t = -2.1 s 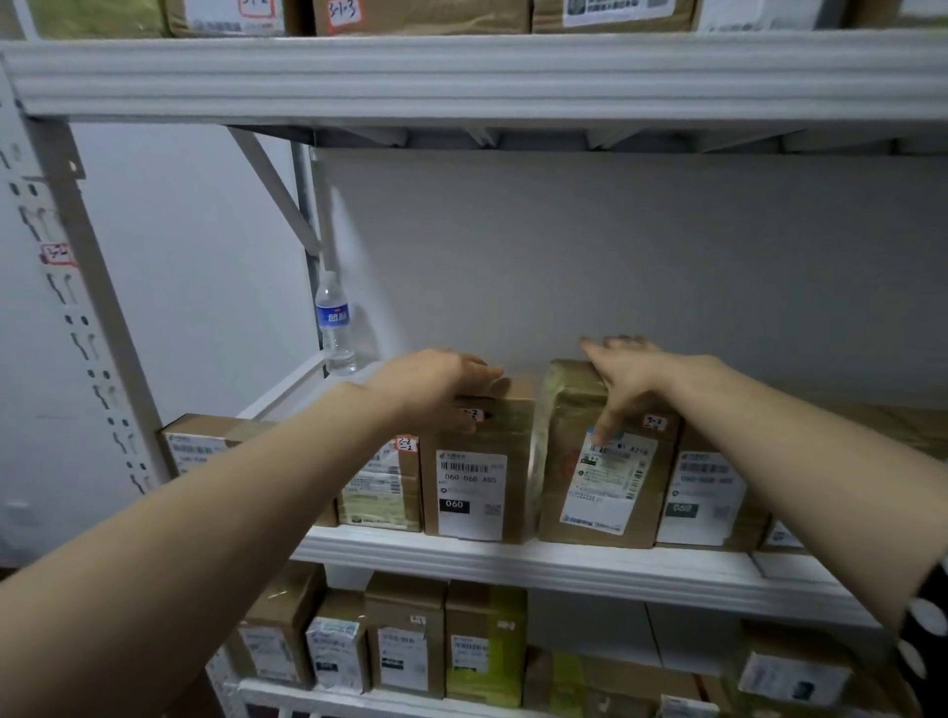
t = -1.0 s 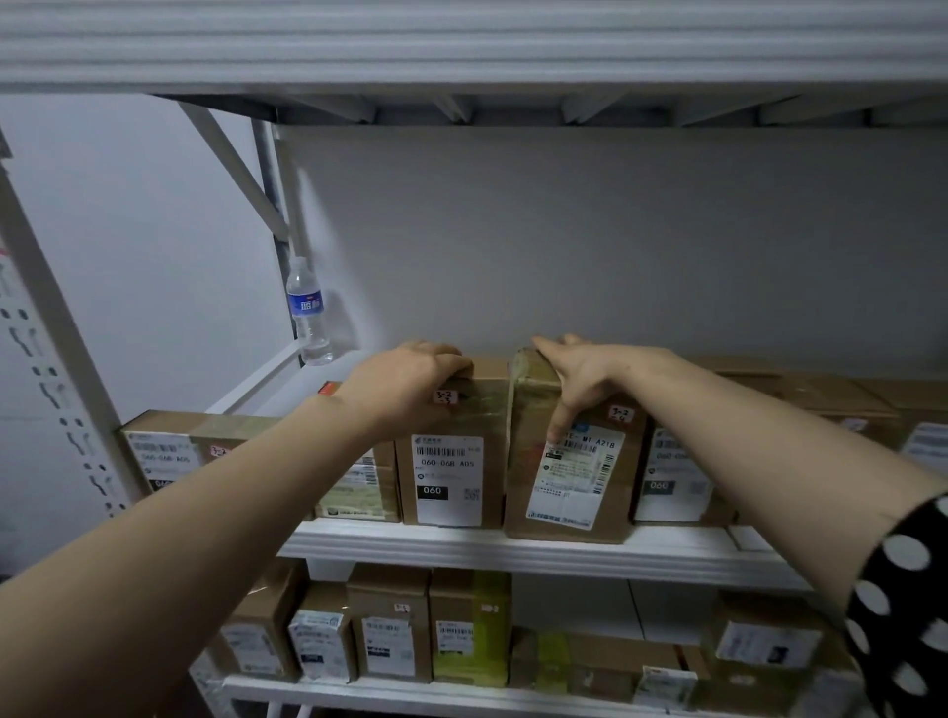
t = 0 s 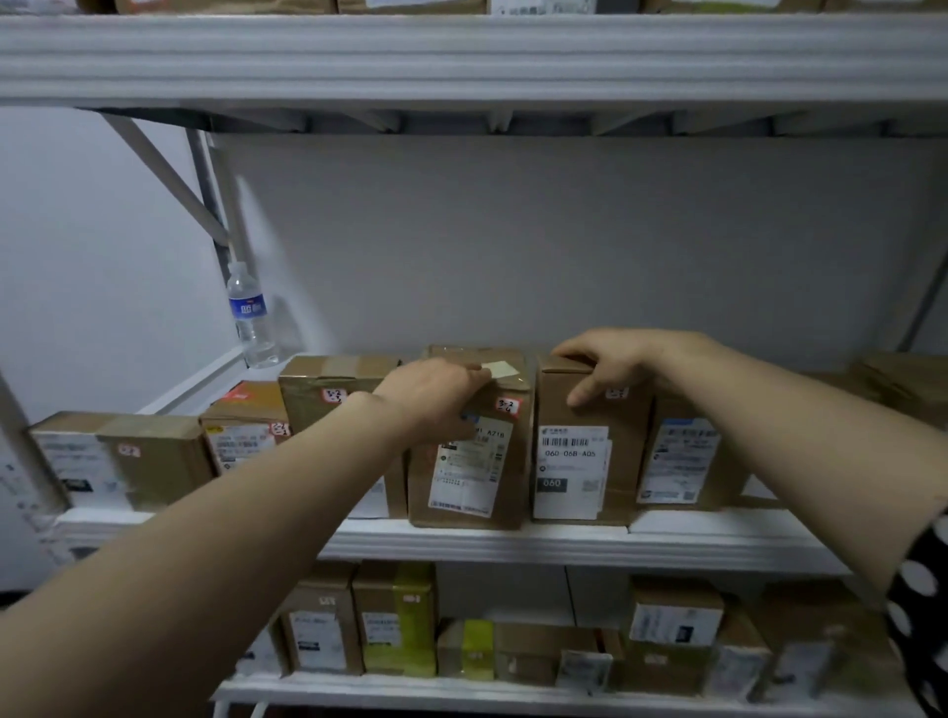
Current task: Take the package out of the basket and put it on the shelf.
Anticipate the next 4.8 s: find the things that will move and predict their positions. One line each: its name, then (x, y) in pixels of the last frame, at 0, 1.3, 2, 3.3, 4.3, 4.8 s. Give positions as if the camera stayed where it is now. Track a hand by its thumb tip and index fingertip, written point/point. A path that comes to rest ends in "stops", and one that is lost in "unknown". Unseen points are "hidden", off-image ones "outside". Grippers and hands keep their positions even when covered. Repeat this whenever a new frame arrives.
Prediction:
small cardboard box with blue-striped label: (686, 454) (690, 441) (689, 446) (715, 427) stops
squat cardboard box with 060 label: (767, 481) (767, 481) (767, 481) (798, 443) (888, 453) (888, 453)
large creased cardboard box: hidden outside outside outside outside (944, 446)
left hand: (474, 419)/(493, 371) (614, 383)/(632, 326) (612, 400)/(615, 342) (738, 440)/(735, 376) (837, 431)/(837, 360) (839, 439)/(840, 377)
right hand: (567, 404)/(552, 375) (688, 412)/(680, 326) (684, 434)/(648, 360) (806, 439)/(764, 389) outside/(875, 317) (921, 435)/(842, 338)

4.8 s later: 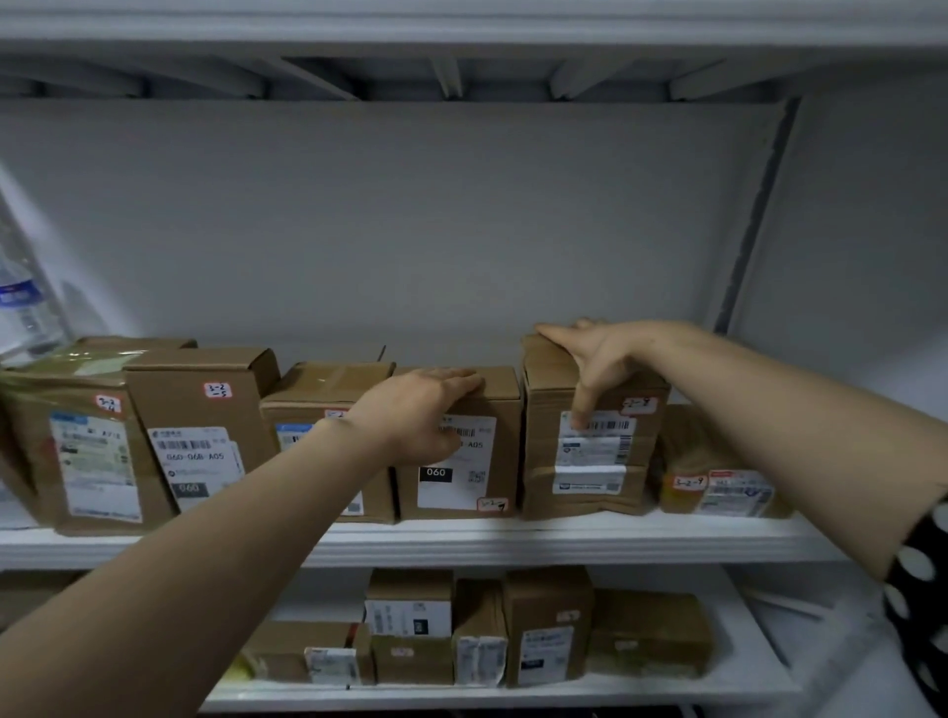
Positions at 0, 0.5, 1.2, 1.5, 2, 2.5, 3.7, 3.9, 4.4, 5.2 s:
low cardboard box with red-striped label: (723, 474) (723, 474) (719, 466) (717, 465) (721, 467) (793, 479) hidden hidden hidden hidden
left hand: (462, 430)/(488, 362) (533, 406)/(543, 323) (620, 401)/(634, 359) (615, 400)/(630, 359) (619, 408)/(631, 358) (689, 299)/(708, 210) outside outside outside outside
right hand: (570, 421)/(536, 318) (619, 342)/(615, 279) (728, 479)/(694, 423) (733, 474)/(698, 435) (737, 478)/(702, 434) (794, 283)/(779, 244) outside outside outside outside

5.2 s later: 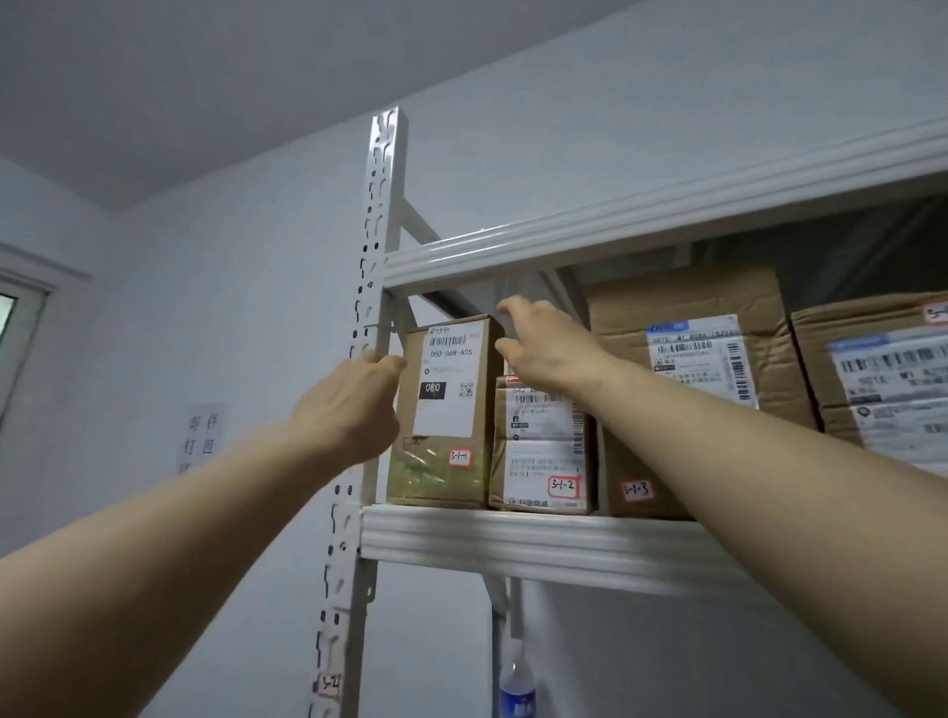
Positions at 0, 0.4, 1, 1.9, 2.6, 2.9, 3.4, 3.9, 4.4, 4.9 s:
yellow-taped cardboard box marked 3-1-1: (447, 412) (447, 412) (438, 413) (431, 416) (429, 416) (441, 366) stops
large cardboard box marked 3-1-3: (704, 378) (704, 378) (704, 378) (704, 378) (704, 378) (704, 378) (704, 399) (697, 395) (686, 396) (681, 398)
left hand: (372, 393)/(401, 353) (323, 397)/(352, 353) (386, 350)/(403, 294) (463, 405)/(461, 306) (457, 336)/(458, 303) (463, 330)/(458, 285) (578, 327)/(591, 277) (589, 314)/(593, 264) (589, 305)/(593, 276) (585, 298)/(594, 311)
right hand: (497, 336)/(499, 309) (444, 337)/(479, 307) (458, 355)/(469, 312) (498, 440)/(510, 414) (476, 413)/(514, 387) (483, 398)/(505, 352) (672, 279)/(681, 253) (697, 290)/(706, 255) (690, 276)/(674, 247) (705, 279)/(707, 237)

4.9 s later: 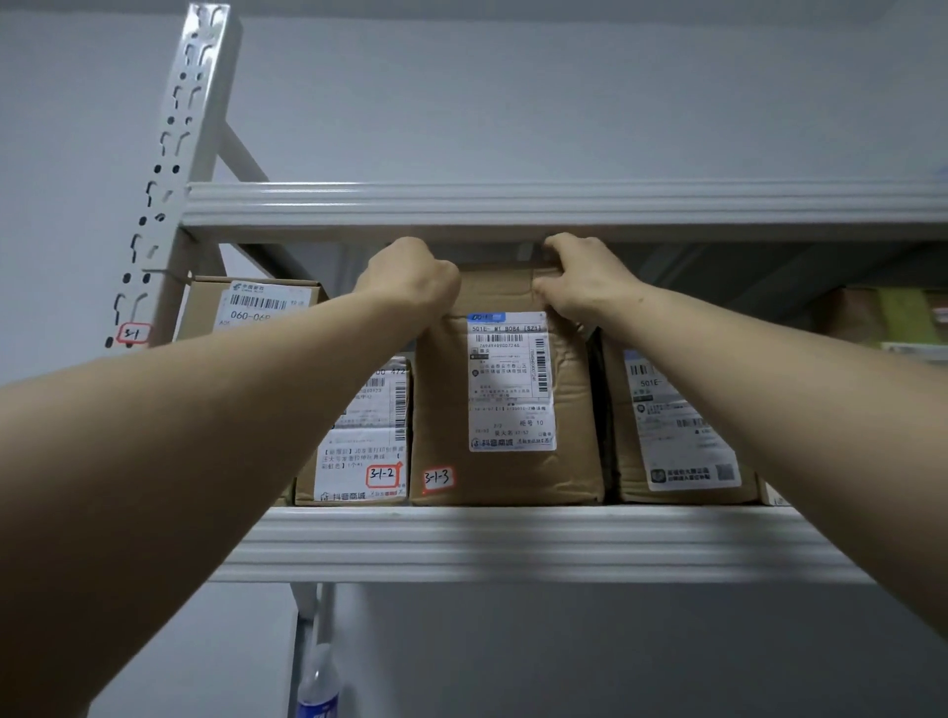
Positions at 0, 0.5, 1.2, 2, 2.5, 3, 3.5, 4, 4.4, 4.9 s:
large cardboard box marked 3-1-3: (508, 388) (475, 314) stops
cardboard box marked 3-1-4: (681, 422) (681, 412) (699, 417) (729, 417) (870, 393) stops
small white-faced box marked 3-1-5: (785, 422) (785, 422) (785, 422) (785, 422) (785, 422) (777, 439) (773, 435) (779, 455) stops
left hand: (429, 277)/(437, 292) (599, 317)/(619, 288) (592, 356)/(593, 360) (617, 345)/(615, 343) (797, 333)/(814, 297) (829, 373)/(807, 366) (806, 356)/(800, 349) (851, 333)/(831, 296) (925, 307)/(902, 269) outside/(925, 271)
right hand: (539, 279)/(545, 242) (648, 326)/(645, 297) (651, 323)/(646, 318) (650, 306)/(638, 310) (878, 291)/(838, 259) (917, 396)/(895, 405) (831, 479)/(841, 482) outside/(919, 385) outside outside

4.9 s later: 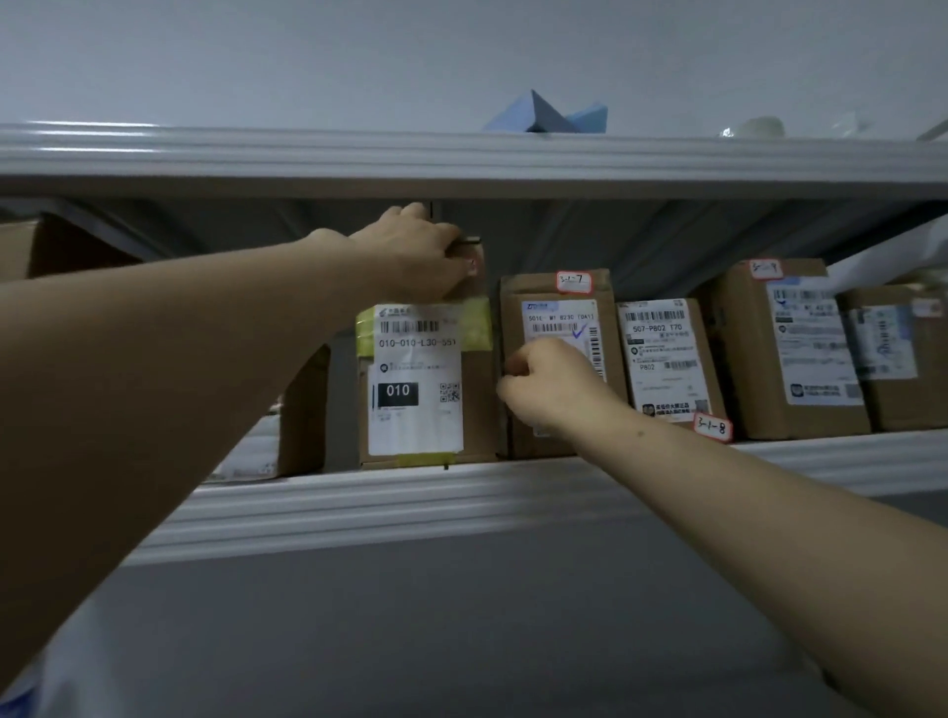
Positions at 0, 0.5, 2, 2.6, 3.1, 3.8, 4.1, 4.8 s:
yellow-taped cardboard box marked 3-1-6: (427, 363) (372, 361) (377, 276) stops
cardboard box marked 3-1-7: (563, 348) (563, 348) (563, 348) (570, 360) (537, 356) (496, 360) (507, 390) (507, 390)
left hand: (473, 259)/(460, 229) (410, 251)/(411, 235) (544, 258)/(545, 225) (603, 280)/(565, 286) (563, 275)/(536, 283) (523, 273)/(496, 291) (597, 240)/(596, 205) (650, 292)/(636, 304)
right hand: (500, 379)/(497, 385) (416, 410)/(448, 428) (642, 360)/(630, 328) (636, 406)/(617, 378) (595, 395)/(589, 380) (546, 419)/(540, 392) (615, 396)/(611, 347) (684, 402)/(678, 395)

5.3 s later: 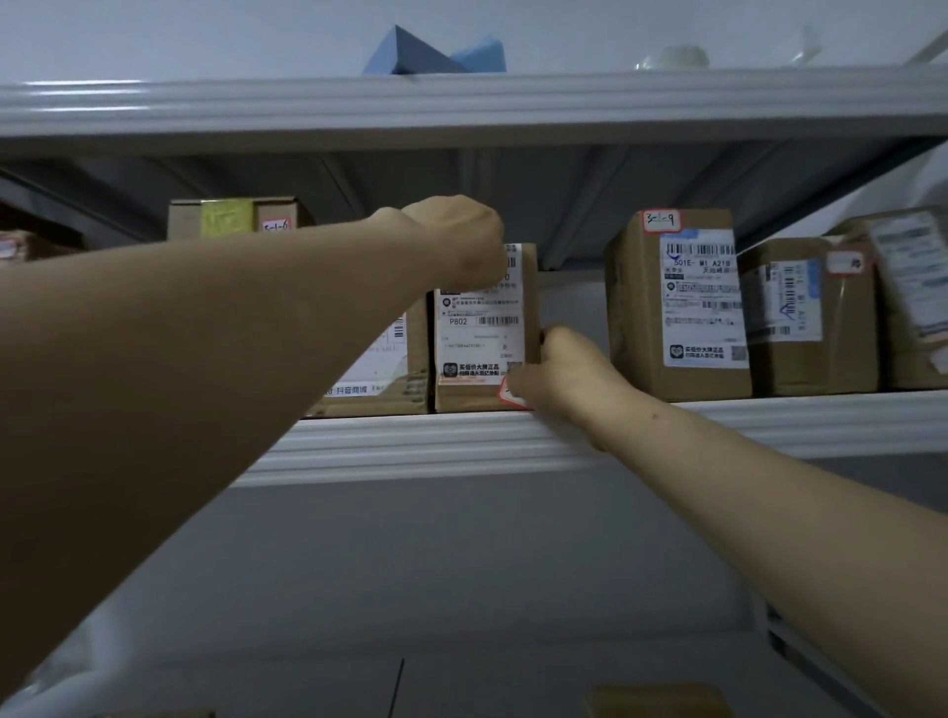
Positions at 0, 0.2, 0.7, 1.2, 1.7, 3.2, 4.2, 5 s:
small cardboard box marked 3-1-8: (486, 329) (484, 328) (490, 356) stops
tall cardboard box marked 3-1-9: (684, 305) (684, 305) (684, 305) (683, 307) (607, 309) (630, 302) stops
small cardboard box marked 3-1-10: (809, 317) (809, 317) (809, 317) (809, 317) (809, 317) (808, 321) (680, 323) (682, 282)
left hand: (483, 245)/(474, 263) (486, 244)/(472, 265) (600, 215)/(599, 179) (685, 226)/(670, 206) (604, 229)/(598, 214) (843, 270)/(798, 239) (707, 267)/(671, 270) (910, 310)/(864, 219)
right hand: (510, 378)/(513, 359) (507, 374)/(505, 363) (635, 347)/(641, 294) (715, 356)/(707, 345) (614, 372)/(613, 370) (864, 358)/(875, 322) (720, 372)/(723, 353) (924, 334)/(930, 332)

